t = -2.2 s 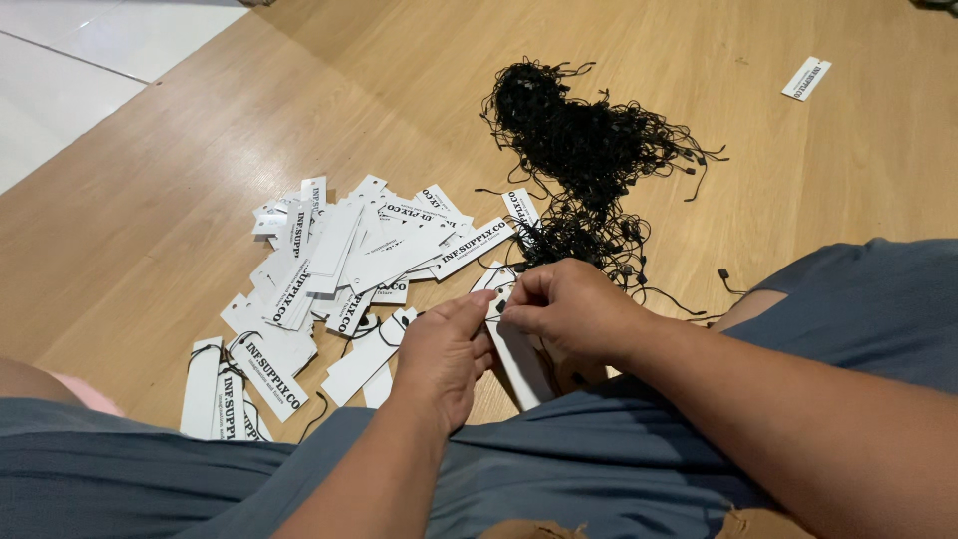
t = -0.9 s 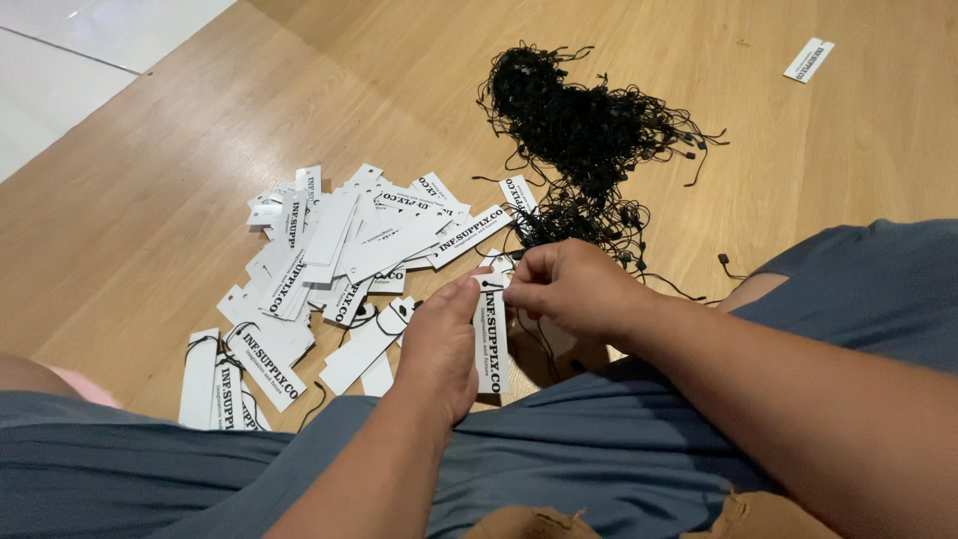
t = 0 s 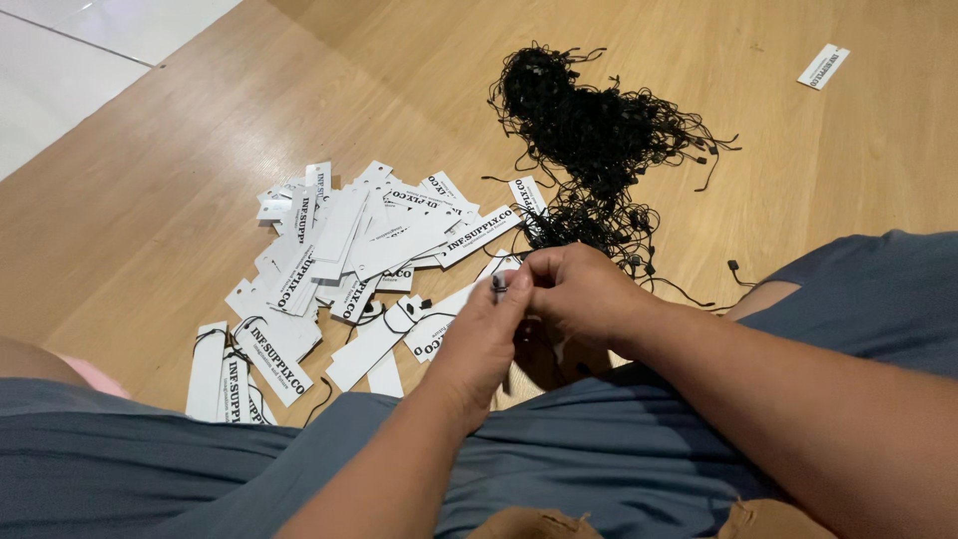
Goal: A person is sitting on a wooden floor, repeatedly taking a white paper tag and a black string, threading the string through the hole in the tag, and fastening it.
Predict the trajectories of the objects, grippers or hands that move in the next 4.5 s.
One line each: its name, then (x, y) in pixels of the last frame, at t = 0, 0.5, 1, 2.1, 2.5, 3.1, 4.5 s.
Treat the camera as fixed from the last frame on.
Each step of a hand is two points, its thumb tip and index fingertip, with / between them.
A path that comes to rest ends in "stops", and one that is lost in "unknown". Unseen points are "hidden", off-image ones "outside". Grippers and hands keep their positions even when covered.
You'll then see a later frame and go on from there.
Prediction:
white paper tag: (501, 332) (500, 331) (523, 349) (514, 342) (510, 339) (404, 316) (364, 320)
black string with clasp: (500, 286) (508, 289) (533, 297) (511, 289) (509, 282) (395, 274) (368, 290)
left hand: (528, 271)/(526, 280) (488, 282)/(492, 313) (538, 276)/(517, 330) (488, 276)/(504, 296) (499, 291)/(487, 302) (402, 285)/(381, 282) (495, 304)/(494, 297)
right hand: (503, 306)/(507, 312) (518, 299)/(523, 304) (519, 301)/(525, 308) (518, 297)/(523, 301) (526, 278)/(528, 283) (545, 275)/(542, 266) (507, 300)/(506, 298)

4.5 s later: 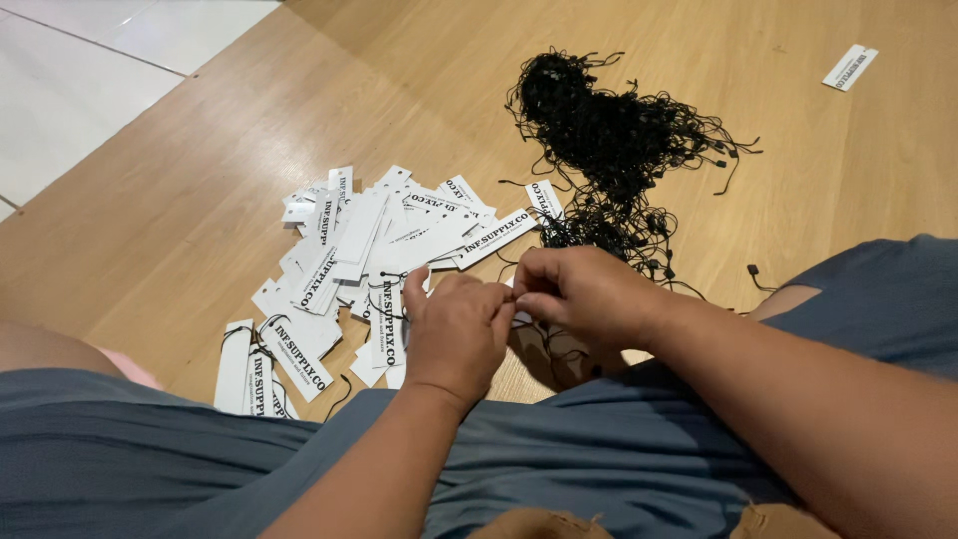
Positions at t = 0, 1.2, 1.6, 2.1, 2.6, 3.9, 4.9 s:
black string with clasp: (513, 299) (516, 295) (503, 242) (514, 287) (503, 273) (542, 258) (575, 284)
left hand: (511, 306)/(509, 300) (520, 306)/(509, 302) (450, 266)/(444, 289) (507, 305)/(503, 317) (540, 324)/(549, 300) (478, 319)/(447, 305) (496, 295)/(496, 294)
right hand: (523, 303)/(522, 300) (525, 292)/(519, 294) (576, 247)/(567, 240) (513, 288)/(483, 267) (499, 280)/(498, 290) (549, 247)/(545, 246) (591, 275)/(593, 279)

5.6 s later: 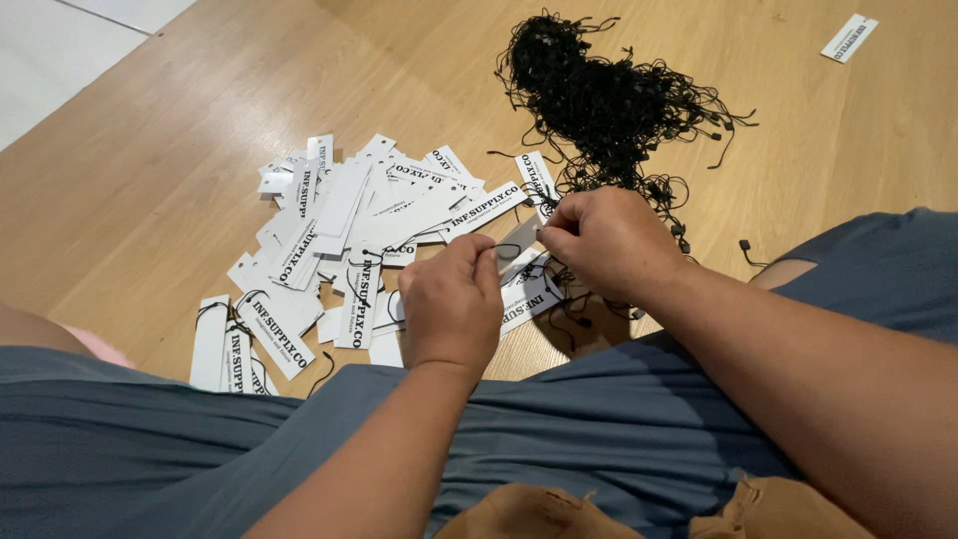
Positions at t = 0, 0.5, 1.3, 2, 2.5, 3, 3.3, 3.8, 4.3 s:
white paper tag: (501, 252) (516, 256) (505, 323) (506, 313) (503, 329) (474, 287) (498, 301) (497, 323) (499, 286)
black string with clasp: (522, 244) (526, 246) (525, 270) (519, 268) (523, 251) (509, 230) (531, 229) (516, 267) (523, 235)
left hand: (487, 258)/(488, 256) (500, 258)/(503, 252) (523, 269)/(532, 266) (525, 269)/(530, 276) (544, 257)/(519, 242) (482, 252)/(482, 253) (512, 245)/(525, 261) (509, 258)/(506, 258) (503, 266)/(510, 263)
right hand: (550, 231)/(548, 237) (549, 238)/(552, 233) (523, 282)/(531, 276) (521, 268)/(525, 269) (521, 249)/(513, 256) (563, 155)/(564, 164) (570, 150)/(573, 157) (510, 259)/(511, 251) (531, 246)/(525, 219)

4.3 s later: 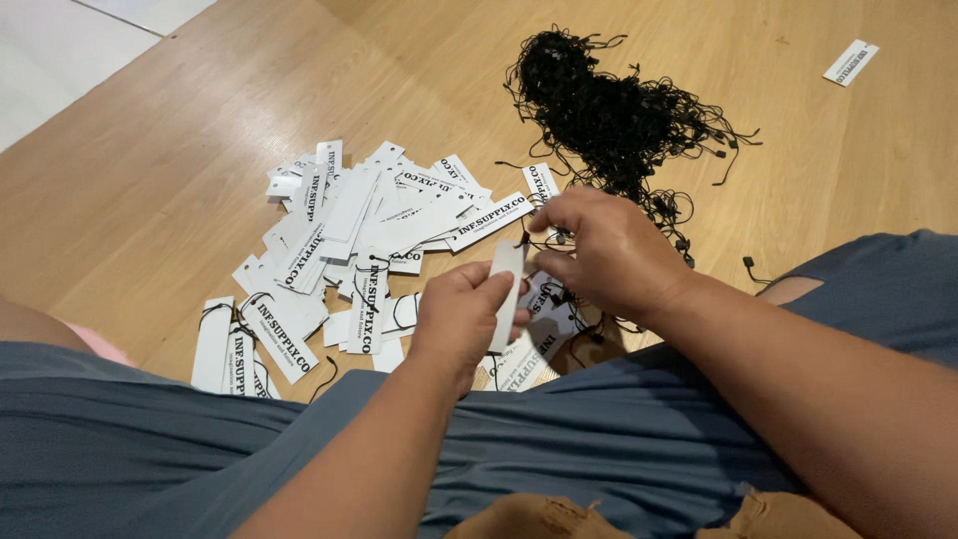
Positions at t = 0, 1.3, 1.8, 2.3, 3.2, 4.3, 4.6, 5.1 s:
white paper tag: (504, 295) (482, 295) (481, 293) (489, 297) (489, 303) (505, 284) (496, 275) (513, 275)
black string with clasp: (531, 244) (507, 245) (506, 239) (522, 237) (506, 269) (522, 245) (517, 237) (532, 231)
left hand: (509, 275)/(516, 272) (482, 254)/(494, 248) (482, 251)/(489, 245) (490, 254)/(502, 260) (497, 257)/(511, 270) (511, 256)/(495, 276) (493, 244)/(488, 267) (507, 253)/(526, 272)
right hand: (538, 255)/(534, 229) (533, 258)/(526, 254) (535, 251)/(530, 253) (559, 232)/(554, 234) (521, 283)/(515, 296) (524, 248)/(528, 252) (525, 243)/(523, 241) (535, 241)/(534, 245)

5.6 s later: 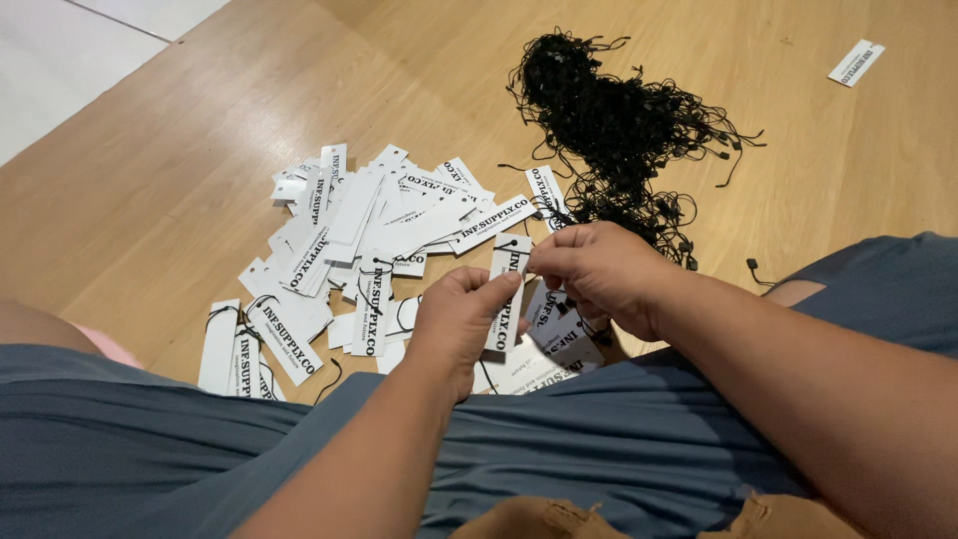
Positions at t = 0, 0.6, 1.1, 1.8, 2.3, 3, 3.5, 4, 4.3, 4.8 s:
white paper tag: (506, 293) (508, 309) (457, 270) (446, 276) (438, 280) stops
black string with clasp: (513, 250) (523, 248) (462, 243) (432, 260) stops
white paper tag: hidden hidden hidden hidden (530, 317) (526, 295) (536, 293) (524, 295) (523, 287) (516, 277)
left hand: (521, 274)/(504, 285) (519, 258)/(523, 267) (454, 249)/(453, 248) (518, 317)/(495, 285) (541, 330)/(519, 309) (529, 312)/(510, 312) (517, 272)/(519, 280) (512, 282)/(510, 292) (527, 326)/(499, 289) (501, 298)/(494, 299)
right hand: (523, 266)/(531, 272) (521, 261)/(530, 271) (525, 287)/(540, 294) (555, 313)/(554, 289) (563, 295)/(566, 293) (536, 268)/(544, 270) (555, 188)/(566, 189) (540, 303)/(544, 302) (556, 271)/(559, 273) (545, 278)/(550, 281)

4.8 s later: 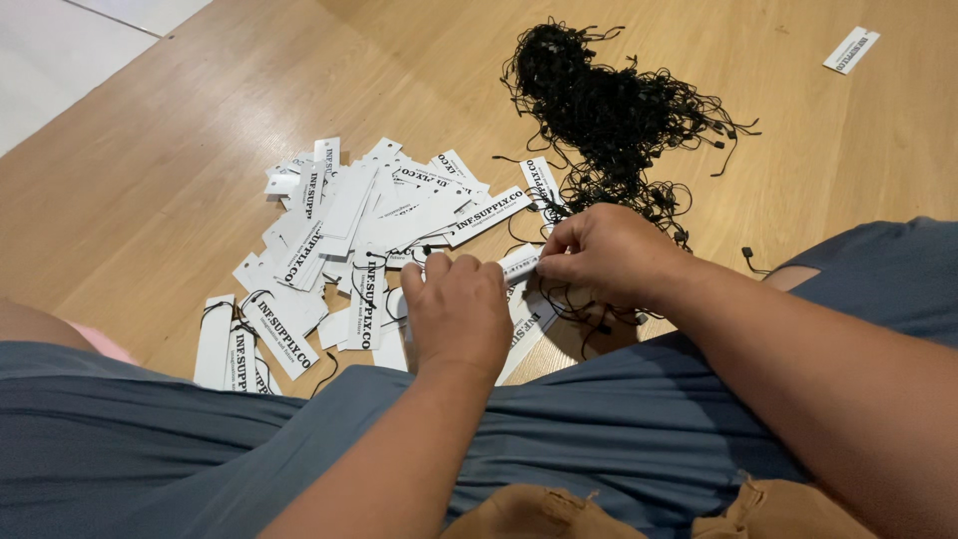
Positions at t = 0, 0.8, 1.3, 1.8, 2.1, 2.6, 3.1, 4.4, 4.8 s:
white paper tag: (512, 268) (534, 241) (543, 249) (552, 252) (536, 273) (505, 301) (520, 310) (505, 331) (502, 324)
black string with clasp: (536, 252) (548, 222) (555, 195) (557, 199) (543, 225) (511, 256) (520, 259) (510, 270) (509, 263)
left hand: (497, 290)/(490, 291) (521, 266)/(517, 266) (525, 268)/(523, 279) (533, 275)/(527, 278) (531, 284)/(532, 273) (499, 264)/(509, 271) (512, 263)/(526, 275) (498, 257)/(508, 270) (511, 261)/(514, 252)
right hand: (541, 269)/(546, 272) (554, 213)/(551, 215) (565, 193)/(556, 188) (561, 197)/(555, 193) (542, 223)/(535, 224) (515, 255)/(524, 261) (524, 255)/(535, 266) (515, 286)/(518, 286) (516, 262)/(518, 268)

